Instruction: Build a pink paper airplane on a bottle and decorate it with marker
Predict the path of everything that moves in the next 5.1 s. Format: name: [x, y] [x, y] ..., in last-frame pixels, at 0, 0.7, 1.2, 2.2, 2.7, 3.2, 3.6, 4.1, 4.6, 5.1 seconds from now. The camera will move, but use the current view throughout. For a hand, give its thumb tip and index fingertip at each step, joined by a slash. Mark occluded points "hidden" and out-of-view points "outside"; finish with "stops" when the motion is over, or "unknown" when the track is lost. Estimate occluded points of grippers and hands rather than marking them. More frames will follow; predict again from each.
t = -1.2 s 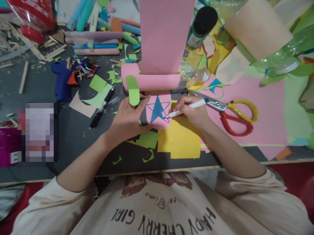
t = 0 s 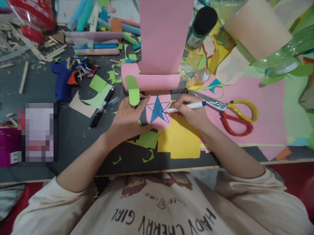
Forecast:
right hand: [173, 106]/[176, 112] [170, 102]/[182, 112] [169, 104]/[179, 113] [170, 103]/[180, 112] [174, 110]/[185, 114] [173, 107]/[183, 114] [174, 109]/[185, 114] [172, 111]/[184, 115] [171, 109]/[180, 115] [172, 96]/[174, 102]

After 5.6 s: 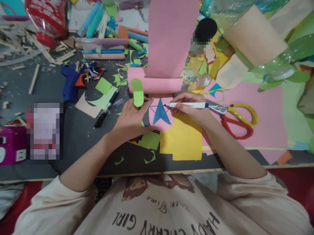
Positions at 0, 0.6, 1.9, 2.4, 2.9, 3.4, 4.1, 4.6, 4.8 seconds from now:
right hand: [171, 106]/[172, 104] [172, 107]/[171, 107] [173, 108]/[173, 110] [173, 106]/[173, 106] [175, 106]/[173, 107] [176, 106]/[176, 109] [175, 106]/[177, 109] [176, 105]/[175, 107] [177, 106]/[177, 110]

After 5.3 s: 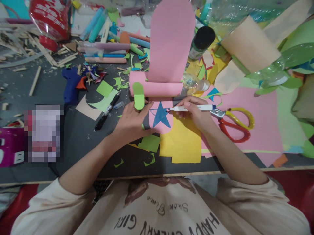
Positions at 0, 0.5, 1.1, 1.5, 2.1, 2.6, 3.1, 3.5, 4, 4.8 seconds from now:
white marker with blue end: [192, 108] [190, 115] [189, 118] [190, 116] [189, 117] [188, 117] [188, 117] [187, 117] [186, 116] [191, 115]
right hand: [178, 103]/[179, 109] [175, 112]/[175, 114] [173, 116]/[175, 119] [176, 112]/[179, 116] [173, 115]/[175, 118] [173, 114]/[174, 117] [173, 114]/[173, 117] [173, 115]/[173, 116] [172, 114]/[173, 116] [177, 111]/[179, 115]

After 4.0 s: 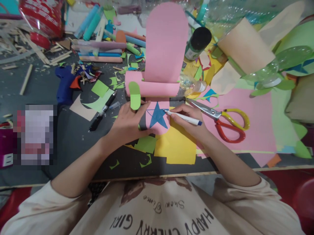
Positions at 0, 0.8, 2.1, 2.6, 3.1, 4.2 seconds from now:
white marker with blue end: [183, 117] [188, 116] [167, 113] [168, 112] [166, 113] [172, 113]
right hand: [169, 115]/[170, 116] [174, 112]/[176, 116] [156, 113]/[155, 113] [156, 112]/[155, 112] [156, 113]/[154, 114] [163, 113]/[163, 118]

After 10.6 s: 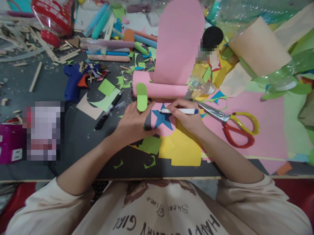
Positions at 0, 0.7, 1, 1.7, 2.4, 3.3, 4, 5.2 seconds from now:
white marker with blue end: [179, 111] [181, 110] [181, 110] [181, 112] [239, 91] [211, 86] [169, 124] [196, 112]
pink paper airplane on a plastic bottle: [166, 89] [166, 89] [166, 90] [166, 89] [167, 88] [177, 52] [172, 73] [171, 86]
left hand: [154, 126]/[153, 103] [155, 127]/[154, 103] [155, 126]/[154, 103] [155, 127]/[154, 103] [156, 124]/[153, 102] [156, 126]/[167, 108] [145, 106]/[140, 85] [144, 110]/[149, 100]
right hand: [170, 109]/[169, 113] [172, 107]/[170, 112] [173, 107]/[171, 112] [171, 109]/[169, 114] [234, 83]/[215, 77] [179, 101]/[194, 84] [159, 133]/[153, 123] [192, 111]/[177, 107]

